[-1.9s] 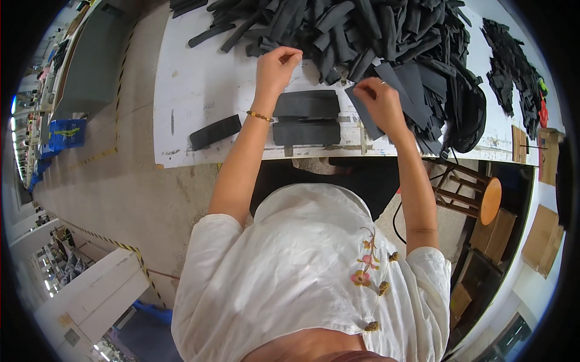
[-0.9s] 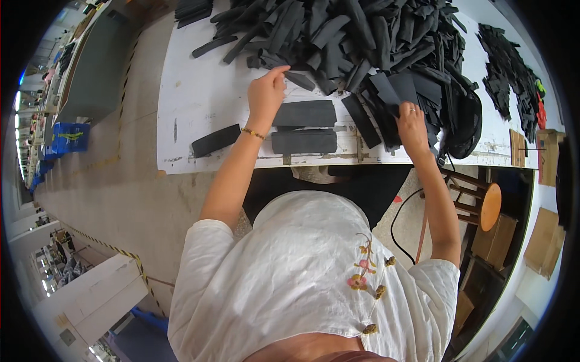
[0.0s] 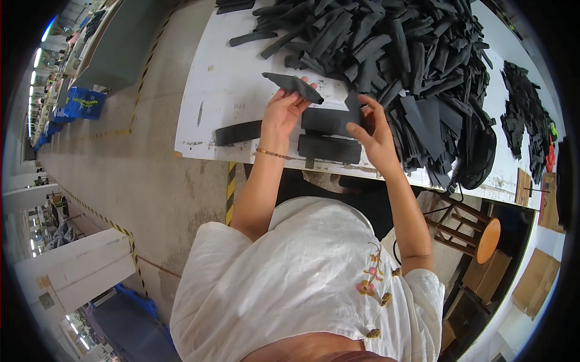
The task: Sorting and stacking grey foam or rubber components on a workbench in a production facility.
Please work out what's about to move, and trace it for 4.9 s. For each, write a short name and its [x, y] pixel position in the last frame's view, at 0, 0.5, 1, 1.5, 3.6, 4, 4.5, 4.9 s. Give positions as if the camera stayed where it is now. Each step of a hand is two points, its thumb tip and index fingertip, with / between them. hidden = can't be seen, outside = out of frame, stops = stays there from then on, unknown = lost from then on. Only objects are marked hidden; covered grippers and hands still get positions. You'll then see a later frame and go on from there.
grey fabric sleeve: [293, 87] [309, 88] [308, 93] [305, 91] [306, 87] [303, 86] [285, 87] [293, 92]
dark foam insert strip: [355, 109] [360, 110] [365, 108] [366, 114] [369, 105] [374, 112] [338, 112] [335, 113]
left hand: [297, 92]/[298, 79] [316, 95]/[324, 87] [313, 90]/[318, 91] [308, 86]/[311, 89] [312, 87]/[316, 76] [319, 90]/[317, 75] [318, 83]/[333, 80] [324, 91]/[338, 89]
right hand: [348, 127]/[358, 103] [341, 107]/[347, 102] [342, 107]/[342, 100] [340, 109]/[352, 97] [357, 112]/[356, 97] [351, 112]/[352, 91] [341, 123]/[343, 107] [337, 127]/[341, 116]

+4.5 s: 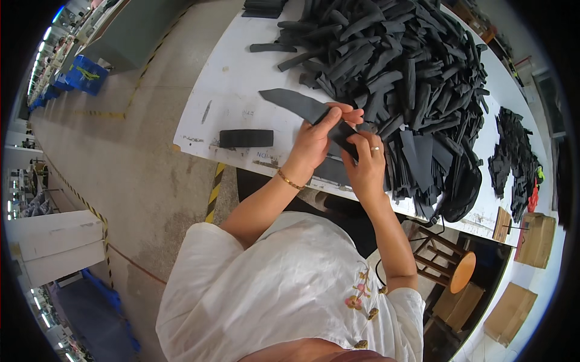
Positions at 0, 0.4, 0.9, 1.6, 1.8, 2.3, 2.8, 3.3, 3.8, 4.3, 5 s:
grey fabric sleeve: [303, 106] [309, 112] [318, 108] [321, 111] [320, 111] [320, 112] [315, 110] [325, 125] [325, 121] stops
left hand: [337, 108]/[350, 108] [339, 116]/[351, 117] [320, 89]/[332, 84] [332, 102]/[345, 98] [330, 102]/[343, 97] [332, 104]/[345, 100] [322, 96]/[337, 90] [295, 104]/[303, 101] [301, 100]/[307, 93] [303, 100]/[310, 93] [307, 104]/[311, 111]
right hand: [347, 149]/[353, 134] [343, 152]/[349, 143] [357, 144]/[362, 139] [352, 140]/[356, 136] [353, 141]/[356, 137] [353, 142]/[356, 138] [353, 130]/[355, 133] [356, 133]/[360, 134] [346, 137]/[345, 135] [360, 134]/[358, 129] [360, 153]/[355, 138]

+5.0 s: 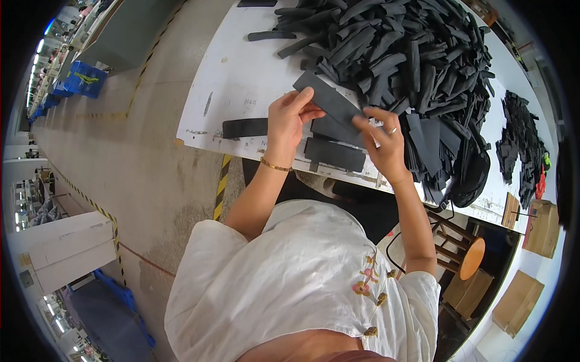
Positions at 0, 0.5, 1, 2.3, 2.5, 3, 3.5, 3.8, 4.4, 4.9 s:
grey fabric sleeve: [330, 100] [333, 105] [335, 108] [344, 130] stops
grey fabric sleeve: hidden hidden hidden hidden [372, 70] [354, 67] [317, 83] [319, 85] [327, 90] [323, 89]
dark foam insert strip: hidden hidden hidden [414, 131] [414, 132] [413, 133] [360, 124] [370, 117] [378, 114] [382, 114]
left hand: [309, 87]/[313, 94] [324, 103]/[326, 110] [299, 93]/[301, 96] [355, 85]/[352, 83] [382, 88]/[370, 84] [354, 70]/[355, 73] [316, 85]/[317, 83] [320, 89]/[322, 85] [327, 94]/[333, 91] [327, 94]/[332, 89]
right hand: [366, 135]/[360, 119] [360, 123]/[357, 125] [362, 125]/[360, 129] [412, 152]/[420, 146] [413, 152]/[417, 147] [406, 145]/[421, 139] [362, 139]/[364, 120] [373, 127]/[370, 113] [380, 123]/[377, 110] [383, 126]/[381, 114]

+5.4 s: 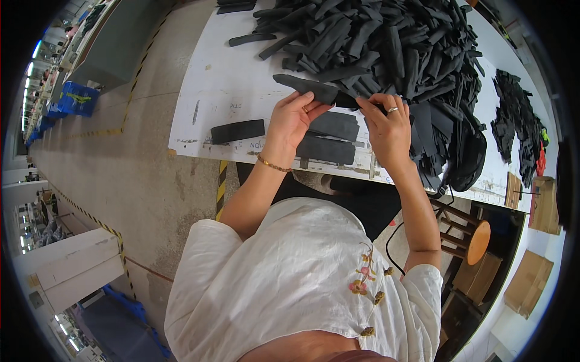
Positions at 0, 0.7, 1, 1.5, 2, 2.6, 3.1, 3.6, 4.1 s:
grey fabric sleeve: [306, 88] [307, 85] [283, 81] [284, 86] [282, 89] [284, 93] [294, 100] [291, 97] [290, 96]
dark foam insert strip: [362, 103] [366, 101] [339, 113] [337, 116] [339, 119] [334, 120] hidden hidden hidden
left hand: [311, 93]/[316, 89] [314, 94]/[320, 90] [316, 85]/[325, 77] [316, 87]/[331, 90] [306, 82]/[324, 86] [307, 88]/[318, 90] [292, 77]/[311, 76] [294, 83]/[311, 82] [293, 83]/[312, 81]
right hand: [367, 112]/[363, 100] [367, 110]/[360, 97] [337, 119]/[343, 99] [333, 130]/[338, 121] [345, 131]/[347, 127] [339, 134]/[340, 125] [339, 128]/[341, 124] [333, 125]/[337, 120] [332, 122]/[334, 117]

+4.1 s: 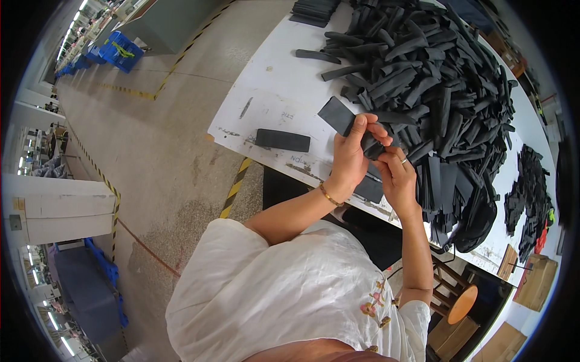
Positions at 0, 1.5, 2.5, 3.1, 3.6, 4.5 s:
grey fabric sleeve: [351, 127] [353, 129] [358, 169] [371, 162] stops
grey fabric sleeve: hidden hidden hidden hidden [383, 99] [354, 118]
dark foam insert strip: hidden hidden hidden [435, 172] [429, 173] [387, 158]
left hand: [358, 117]/[373, 120] [348, 106]/[365, 102] [342, 149]/[343, 148] [368, 132]/[366, 128] [379, 103]/[376, 102] [358, 115]/[361, 114]
right hand: [378, 162]/[381, 158] [363, 157]/[361, 149] [375, 176]/[377, 174] [434, 179]/[438, 183] [427, 185]/[428, 183] [386, 173]/[396, 157]

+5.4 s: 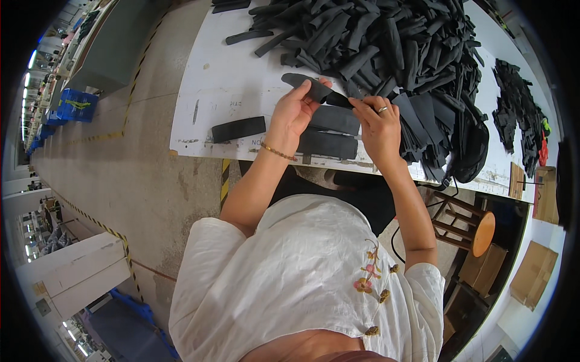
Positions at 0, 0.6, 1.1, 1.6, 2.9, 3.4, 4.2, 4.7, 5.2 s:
grey fabric sleeve: [306, 86] [296, 82] [303, 83] [284, 86] [295, 91] [296, 91] [302, 94] [305, 99] [317, 111]
dark foam insert strip: [350, 104] [347, 99] [353, 99] [330, 114] hidden hidden hidden hidden hidden
left hand: [307, 80]/[317, 80] [306, 83]/[309, 78] [316, 88]/[317, 78] [312, 82]/[326, 82] [301, 79]/[319, 76] [304, 80]/[320, 79] [286, 74]/[307, 65] [272, 80]/[281, 76] [290, 89]/[297, 88]
right hand: [357, 113]/[354, 102] [356, 111]/[349, 95] [358, 111]/[348, 92] [329, 127]/[333, 109] [337, 114]/[338, 111] [334, 114]/[335, 111] [341, 93]/[339, 93] [335, 115]/[339, 102] [344, 110]/[343, 111]

